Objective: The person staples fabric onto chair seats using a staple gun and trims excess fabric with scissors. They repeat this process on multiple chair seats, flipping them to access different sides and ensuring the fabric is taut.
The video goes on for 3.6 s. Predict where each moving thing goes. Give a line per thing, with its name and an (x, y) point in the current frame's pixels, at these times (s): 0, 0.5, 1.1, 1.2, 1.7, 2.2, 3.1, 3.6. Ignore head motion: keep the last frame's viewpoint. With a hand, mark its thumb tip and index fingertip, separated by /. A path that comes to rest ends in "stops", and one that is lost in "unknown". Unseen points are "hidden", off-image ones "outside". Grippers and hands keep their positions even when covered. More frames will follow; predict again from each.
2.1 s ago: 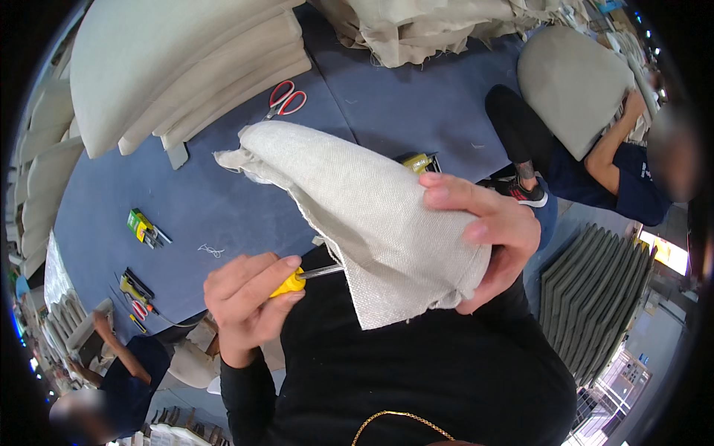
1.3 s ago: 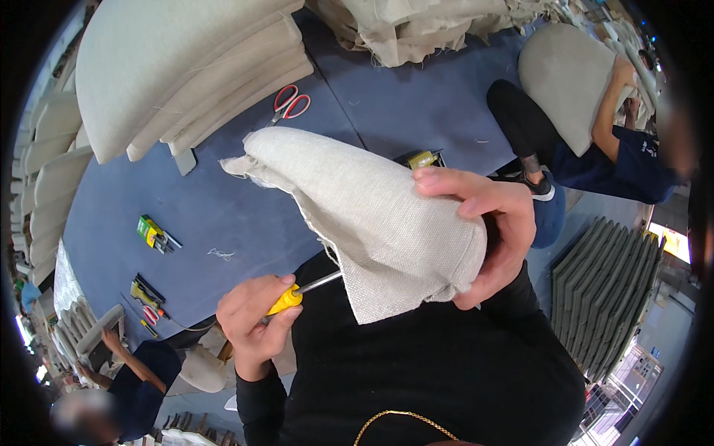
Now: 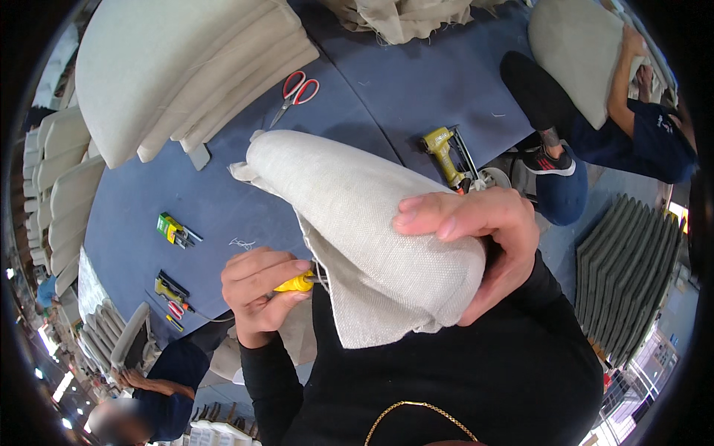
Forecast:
beige fabric-covered chair seat: (368, 223) (368, 229) (381, 240) (383, 233) (383, 233) (388, 200) (298, 160) (301, 155)
yellow-handled screwdriver: (303, 282) (285, 289) (279, 150) (336, 121) (466, 112) (505, 69) (372, 180) (366, 169)
left hand: (314, 293)/(302, 262) (292, 306)/(286, 273) (283, 181)/(268, 137) (329, 153)/(323, 105) (264, 122)/(282, 106) (387, 268)/(393, 222) (171, 146)/(177, 165) (204, 153)/(205, 144)
right hand: (448, 321)/(432, 226) (437, 314)/(443, 247) (428, 273)/(361, 151) (423, 215)/(385, 105) (492, 84)/(414, 85) (547, 67)/(506, 56) (381, 191)/(358, 163) (373, 183)/(353, 152)

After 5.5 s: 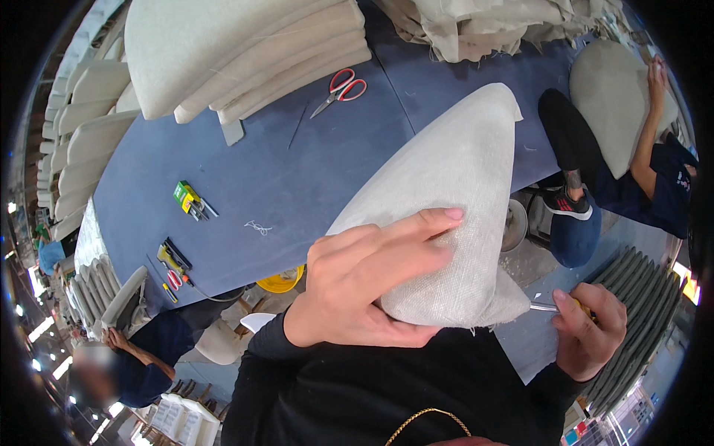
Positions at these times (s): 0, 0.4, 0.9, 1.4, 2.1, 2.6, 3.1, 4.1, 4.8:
beige fabric-covered chair seat: (441, 206) (437, 208) (442, 203) (440, 211) (436, 208) (434, 198) (427, 198) (429, 187) (431, 233)
yellow-handled screwdriver: (567, 309) (558, 297) (558, 289) (550, 274) (555, 279) (558, 282) (560, 281) (553, 270) (618, 200)
left hand: (435, 304)/(449, 245) (431, 297)/(425, 275) (428, 291)/(403, 278) (436, 302)/(427, 280) (426, 305)/(419, 270) (427, 293)/(413, 277) (426, 290)/(405, 268) (412, 291)/(384, 267) (337, 277)/(346, 171)
right hand: (541, 323)/(553, 293) (543, 311)/(550, 284) (540, 301)/(546, 275) (535, 284)/(539, 265) (538, 288)/(543, 269) (538, 291)/(545, 268) (540, 286)/(545, 269) (534, 279)/(541, 258) (589, 175)/(581, 186)

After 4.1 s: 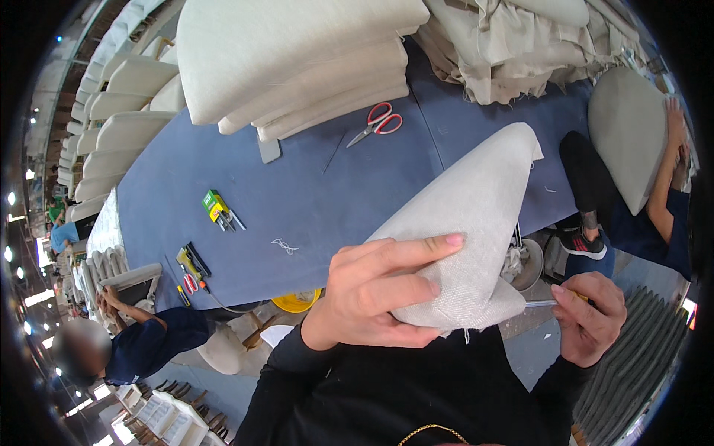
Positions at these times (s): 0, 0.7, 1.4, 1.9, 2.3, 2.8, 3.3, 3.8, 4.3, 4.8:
beige fabric-covered chair seat: (463, 223) (461, 264) (461, 264) (461, 264) (461, 264) (440, 196) (426, 177) (426, 189) (406, 195) (409, 195)
yellow-handled screwdriver: (564, 300) (626, 238) (536, 126) (592, 127) (543, 101) (590, 223) (502, 235) (474, 224) (493, 241) (474, 246)
wad of white stuffing: hidden (354, 259) (473, 134) (485, 201) hidden hidden hidden hidden hidden hidden
small tuft of white stuffing: hidden hidden hidden (559, 110) (499, 91) (559, 194) (455, 196) (407, 205) (369, 202) (361, 199)
left hand: (442, 314)/(422, 290) (388, 293)/(405, 204) (478, 131)/(473, 117) (481, 207)/(465, 209) (442, 325)/(473, 283) (410, 254)/(401, 220) (351, 187)/(350, 152) (377, 186)/(369, 177) (325, 161)/(321, 189) (329, 160)/(326, 181)
right hand: (547, 309)/(554, 289) (601, 216)/(593, 226) (489, 108)/(478, 99) (559, 98)/(548, 95) (510, 73)/(500, 72) (563, 191)/(564, 171) (465, 223)/(459, 210) (411, 222)/(415, 197) (494, 251)/(487, 221) (477, 255)/(470, 230)

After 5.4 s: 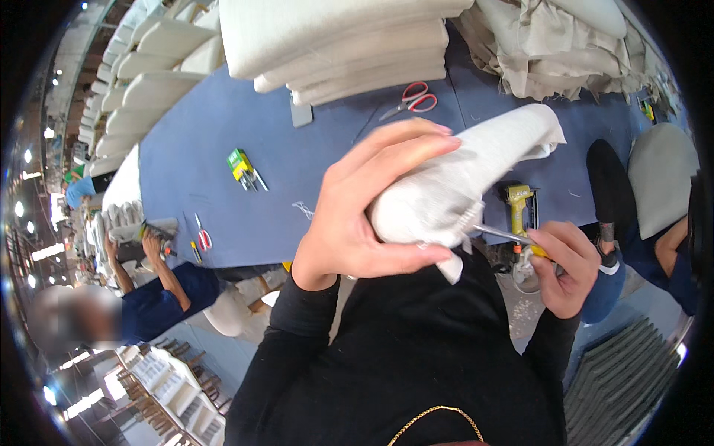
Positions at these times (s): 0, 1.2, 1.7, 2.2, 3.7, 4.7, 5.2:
beige fabric-covered chair seat: (457, 184) (470, 221) (471, 227) (473, 231) (478, 222) (514, 198) (535, 192)
yellow-handled screwdriver: (535, 245) (568, 301) (569, 299) (563, 308) (568, 290) (635, 223) (671, 257)
left hand: (440, 247)/(449, 155) (447, 291)/(488, 207) (446, 295)/(488, 213) (447, 304)/(487, 221) (448, 296)/(489, 199) (499, 247)/(527, 163) (513, 246)/(546, 168)
right hand: (529, 259)/(532, 231) (556, 307)/(566, 283) (556, 306)/(565, 283) (550, 309)/(560, 291) (554, 294)/(566, 272) (641, 223)/(632, 209) unknown

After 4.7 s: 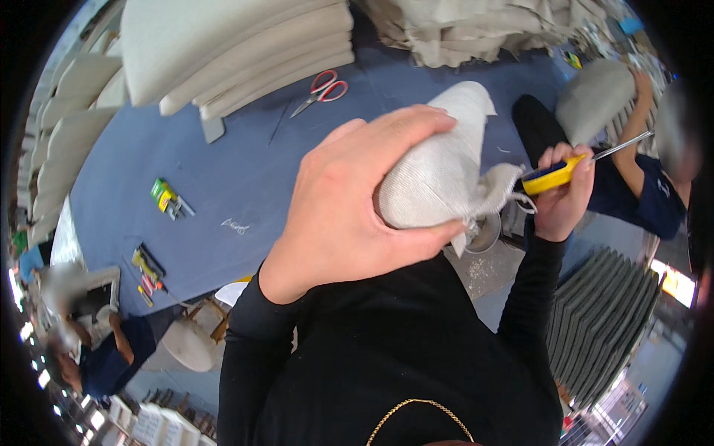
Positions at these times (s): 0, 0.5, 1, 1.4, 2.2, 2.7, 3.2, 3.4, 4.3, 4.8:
beige fabric-covered chair seat: (435, 167) (450, 158) (391, 200) (360, 242) (345, 157) stops
yellow-handled screwdriver: (578, 164) (649, 192) (527, 139) (428, 139) (477, 162) (337, 183) (387, 185) (394, 192) (356, 179) (408, 142)
wad of white stuffing: hidden hidden hidden hidden (258, 231) (324, 188) (385, 194) (393, 203) (345, 192) (293, 185)
left hand: (430, 222)/(442, 127) (446, 217)/(465, 127) (350, 322)/(358, 207) (240, 269)/(249, 263) (242, 216)/(254, 209) (310, 181)/(317, 170) (305, 220)/(300, 213) (311, 242)/(291, 239) (339, 202)/(334, 194) (290, 177)/(290, 174)
right hand: (584, 162)/(571, 151) (676, 227)/(643, 166) (528, 122)/(524, 121) (476, 148)/(473, 152) (471, 143)/(473, 144) (345, 172)/(341, 170) (382, 192)/(378, 179) (391, 197)/(384, 189) (354, 182)/(349, 175) (402, 144)/(403, 138)

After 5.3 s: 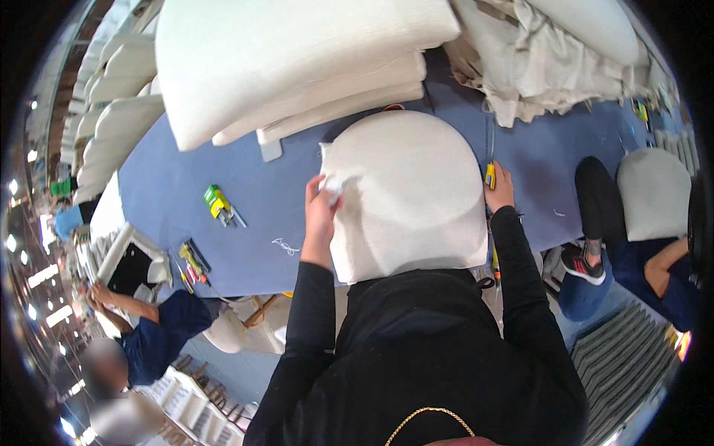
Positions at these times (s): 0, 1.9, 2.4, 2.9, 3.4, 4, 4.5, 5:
beige fabric-covered chair seat: (406, 198) (400, 199) (396, 202) (426, 207) (442, 216) (457, 211) (444, 225) (345, 224)
left hand: (329, 190)/(326, 178) (332, 224)/(319, 211) (311, 222)/(309, 222) (331, 216)/(336, 211) (337, 229)/(347, 221) (348, 231)/(356, 225) (382, 207)/(396, 204) (274, 257)/(294, 240)
right hand: (486, 181)/(494, 159) (493, 210)/(482, 202) (485, 240)/(476, 232) (501, 266)/(508, 258) (532, 274)/(528, 279) (566, 268)/(541, 271) (476, 298)/(464, 291) (319, 271)/(326, 283)

